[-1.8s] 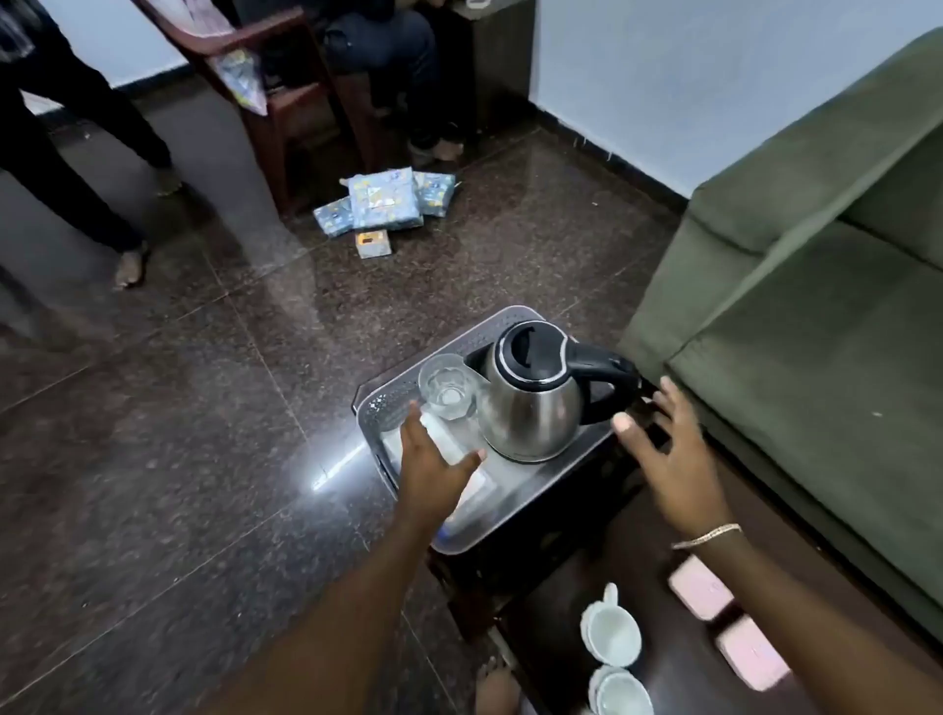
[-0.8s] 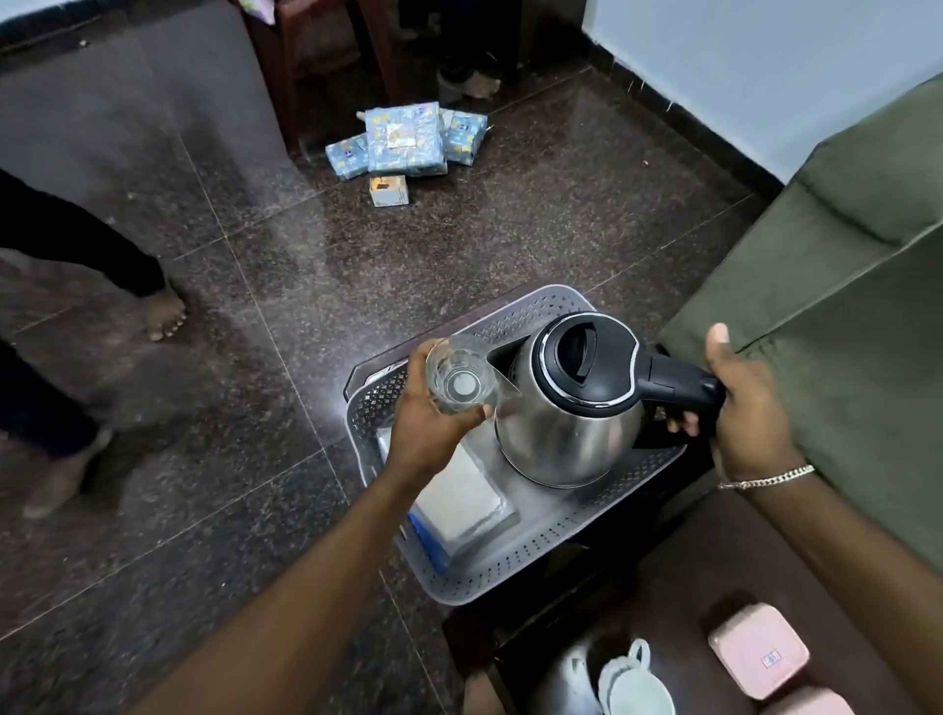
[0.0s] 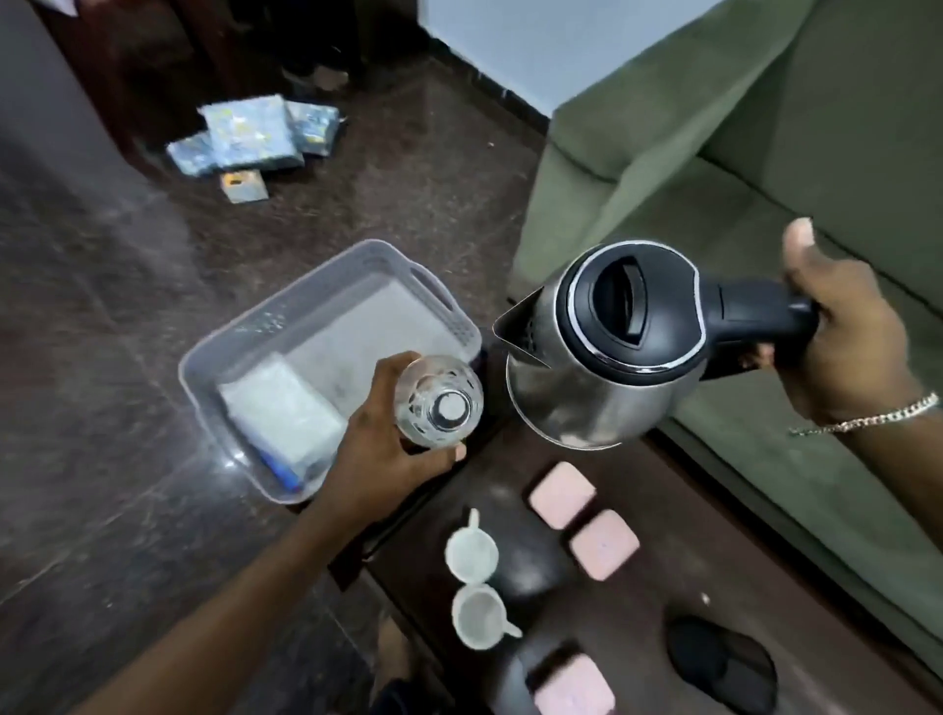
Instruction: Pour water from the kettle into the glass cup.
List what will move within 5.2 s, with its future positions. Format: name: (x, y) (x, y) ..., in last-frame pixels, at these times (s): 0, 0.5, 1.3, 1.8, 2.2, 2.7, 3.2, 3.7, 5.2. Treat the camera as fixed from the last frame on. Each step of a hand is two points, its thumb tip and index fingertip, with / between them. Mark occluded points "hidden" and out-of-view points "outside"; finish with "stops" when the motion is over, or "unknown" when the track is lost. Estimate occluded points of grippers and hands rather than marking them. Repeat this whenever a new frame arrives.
steel electric kettle with black handle: (611, 348) (857, 567) (853, 659) (826, 643) (822, 647) (817, 642) (811, 638) (810, 637) (795, 569)
clear drinking glass: (439, 401) (640, 604) (653, 618) (649, 611) stops
left hand: (466, 450)/(425, 364) (648, 663)/(645, 578) (660, 675)/(654, 598) (661, 674)/(649, 595) (662, 672)/(649, 594) (662, 675)/(648, 595) (661, 675)/(645, 593) (658, 674)/(645, 592) (717, 667)/(666, 523)
right hand: (779, 220)/(731, 332) outside (858, 577)/outside (829, 586)/(878, 637) (814, 584)/(896, 660) (808, 589)/(885, 644) (811, 599)/(855, 636) (804, 592)/(853, 635) (936, 483)/(928, 552)

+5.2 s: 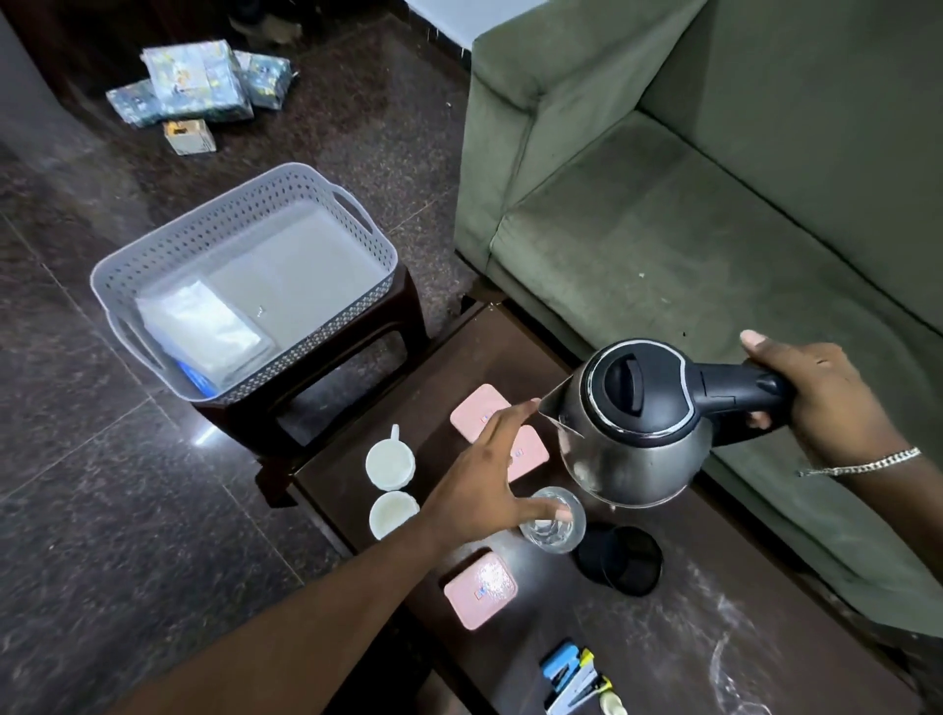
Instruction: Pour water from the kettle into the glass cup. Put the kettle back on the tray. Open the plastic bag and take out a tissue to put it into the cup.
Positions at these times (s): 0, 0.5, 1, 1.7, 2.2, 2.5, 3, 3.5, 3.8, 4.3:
steel electric kettle with black handle: (637, 425) (460, 276) (285, 196) (280, 222) (287, 232) stops
clear plastic bag with blue zip: (205, 333) (205, 333) (205, 333) (205, 333) (205, 333) (205, 333) (236, 339) (224, 342) (224, 307) (261, 338)
left hand: (573, 517)/(542, 403) (429, 380)/(372, 264) (281, 285)/(222, 191) (278, 294)/(227, 223) (277, 299)/(228, 227) (232, 306)/(205, 268) (216, 335)/(167, 299) (197, 302)/(171, 304) (179, 222)/(172, 265) (219, 290)/(217, 295)
right hand: (743, 334)/(745, 403) (560, 190)/(566, 256) (364, 112)/(375, 177) (332, 163)/(340, 202) (344, 171)/(349, 216) (347, 136)/(347, 141) (196, 356)/(202, 331) (195, 356)/(203, 328) (191, 309)/(208, 312) (226, 311)/(222, 298)

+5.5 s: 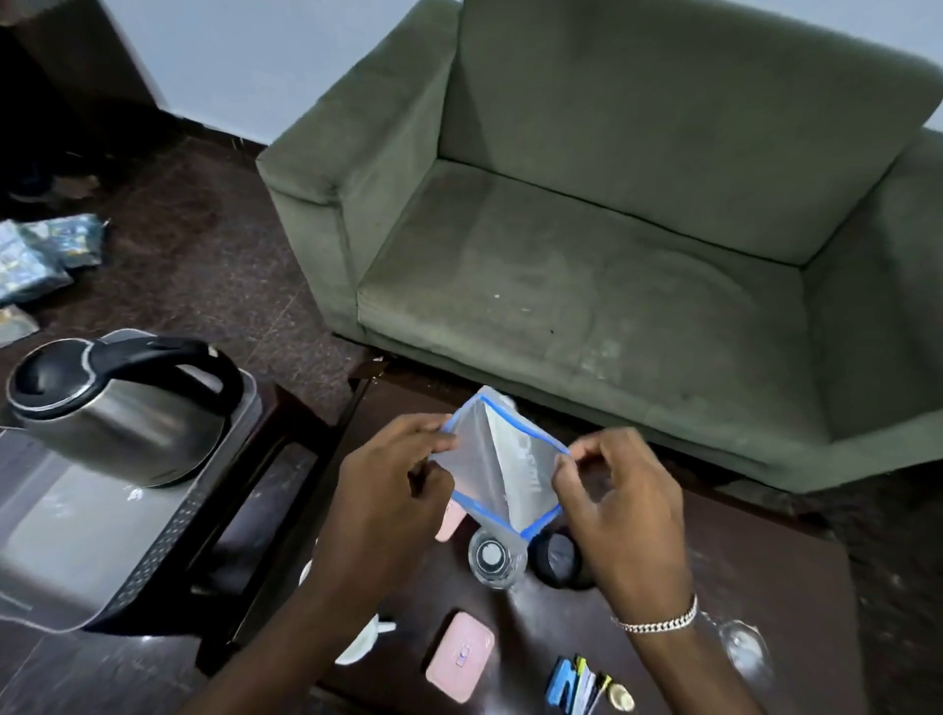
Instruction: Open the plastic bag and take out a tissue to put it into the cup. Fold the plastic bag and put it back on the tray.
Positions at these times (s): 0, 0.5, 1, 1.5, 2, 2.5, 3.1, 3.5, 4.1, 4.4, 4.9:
clear plastic bag with blue zip: (501, 464) (562, 478) (599, 476) (587, 473) (566, 481) (528, 498) (489, 486) (503, 491) (513, 493) (541, 489) (607, 505)
white tissue: hidden hidden hidden hidden hidden (591, 449) (692, 483) (636, 553) (623, 553) stops
left hand: (423, 473)/(456, 445) (504, 479)/(532, 435) (554, 540)/(593, 483) (548, 539)/(586, 482) (499, 502)/(522, 454) (477, 485)/(502, 439) (436, 480)/(452, 436) (448, 486)/(467, 445) (461, 488)/(479, 451) (495, 480)/(506, 443) (536, 520)/(515, 408)
right hand: (563, 464)/(571, 460) (590, 498)/(602, 506) (570, 495)/(585, 516) (554, 483)/(568, 500) (516, 516)/(503, 507) (558, 479)/(559, 388) (712, 493)/(703, 474) (650, 558)/(645, 563) (617, 526)/(646, 501) (509, 592)/(544, 525) (678, 500)/(725, 507)

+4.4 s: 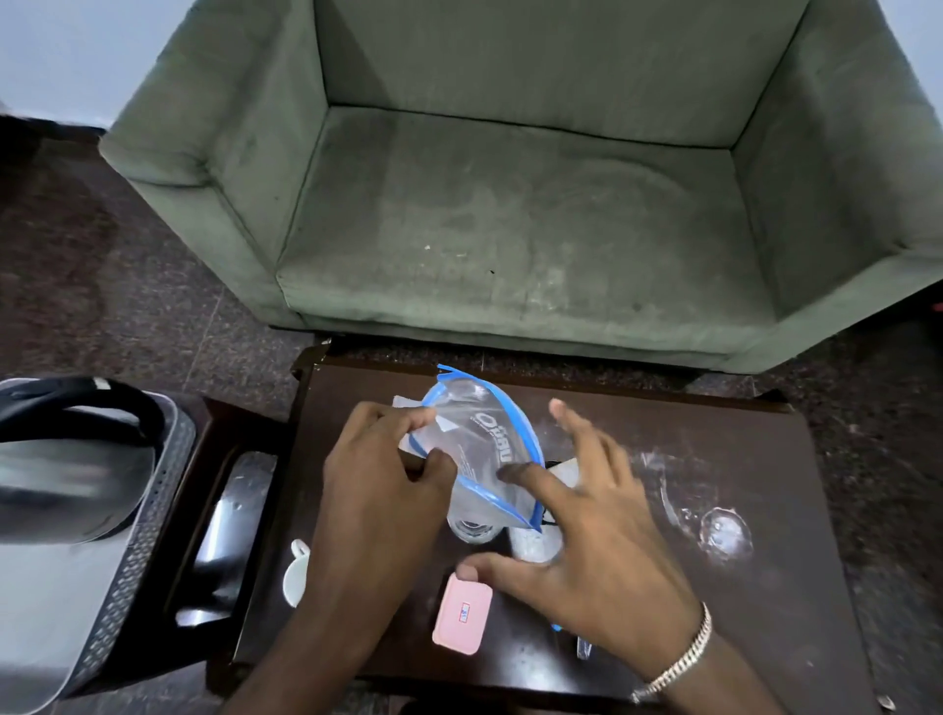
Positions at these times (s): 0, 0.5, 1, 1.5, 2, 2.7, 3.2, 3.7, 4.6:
clear plastic bag with blue zip: (480, 450) (538, 456) (577, 447) (547, 443) (551, 434) (550, 450) (506, 457) (413, 461) outside
left hand: (433, 451)/(438, 410) (468, 491)/(441, 369) (512, 446)/(516, 415) (505, 442)/(455, 366) (494, 460)/(495, 383) (478, 417)/(470, 426) (415, 456)/(458, 443) (397, 489)/(367, 416) outside
right hand: (463, 567)/(496, 483) (613, 431)/(661, 428) (657, 357)/(666, 343) (597, 441)/(612, 381) (596, 465)/(605, 397) (618, 416)/(614, 425) (594, 418)/(592, 430) (435, 462)/(434, 429) (35, 633)/(45, 611)

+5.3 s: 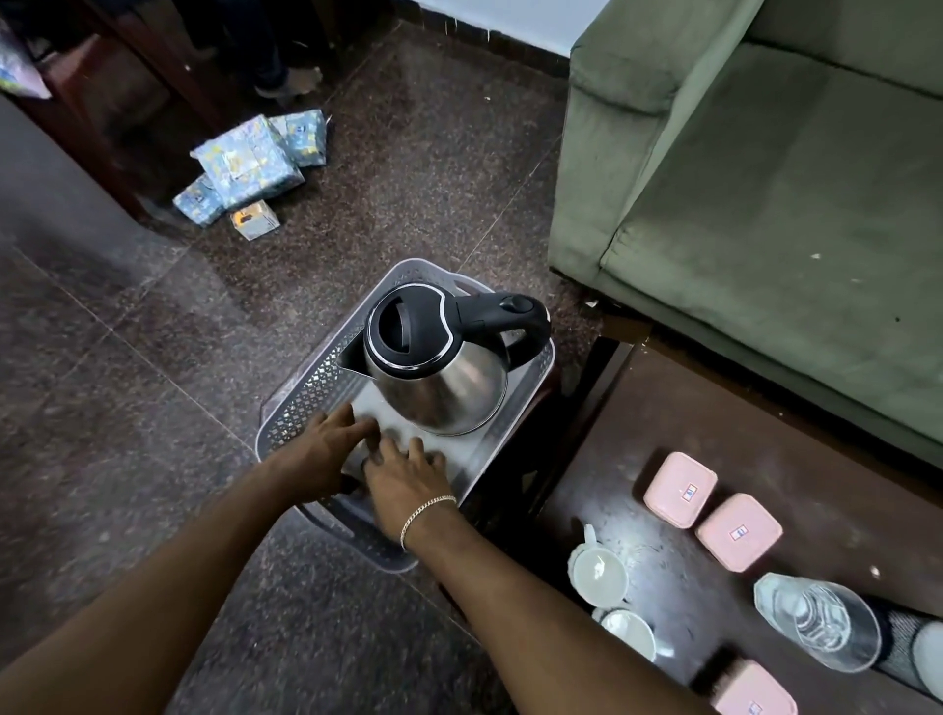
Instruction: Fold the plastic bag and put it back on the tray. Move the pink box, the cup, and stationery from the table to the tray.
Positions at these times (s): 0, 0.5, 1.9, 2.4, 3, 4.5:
clear plastic bag with blue zip: (364, 454) (370, 465) (368, 473) stops
small pink box: (679, 489) (679, 489) (696, 499) (691, 497) (450, 489) (373, 480)
small pink box: (738, 532) (738, 532) (722, 522) (718, 514) (530, 498) (414, 500)
left hand: (362, 494)/(379, 438) (351, 501)/(365, 432) (669, 535)/(711, 451) (662, 502)/(705, 453) (416, 545)/(466, 439) (351, 512)/(398, 429)
right hand: (375, 483)/(374, 460) (391, 495)/(393, 481) (717, 562)/(774, 506) (729, 551)/(762, 496) (520, 552)/(573, 454) (402, 559)/(455, 463)

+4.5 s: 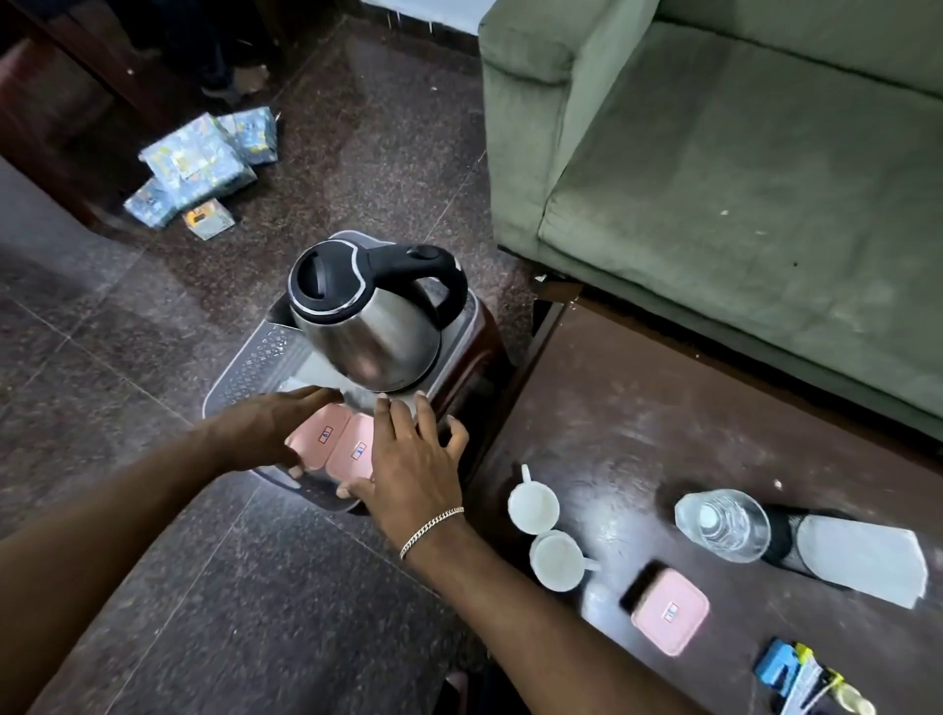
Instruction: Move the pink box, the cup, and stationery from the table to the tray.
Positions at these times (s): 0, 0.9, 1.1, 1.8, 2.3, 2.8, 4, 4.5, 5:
white teacup: (533, 506) (533, 506) (533, 506) (534, 500) (294, 424) (287, 361) (306, 365) stops
white teacup: (558, 560) (558, 560) (558, 560) (561, 553) (402, 429) (366, 411) (368, 409) (367, 409) (383, 416)
left hand: (297, 466)/(340, 388) (494, 551)/(513, 463) (523, 562)/(547, 473) (531, 527)/(537, 485) (307, 464)/(295, 390) (290, 394)/(290, 335) (296, 398)/(310, 342) (291, 418)/(287, 343) (378, 439)/(375, 394)
right hand: (338, 493)/(384, 406) (607, 597)/(638, 531) (571, 626)/(602, 557) (554, 595)/(575, 543) (408, 476)/(408, 399) (382, 426)/(370, 390) (393, 439)/(376, 395) (390, 443)/(374, 387) (496, 498)/(499, 434)

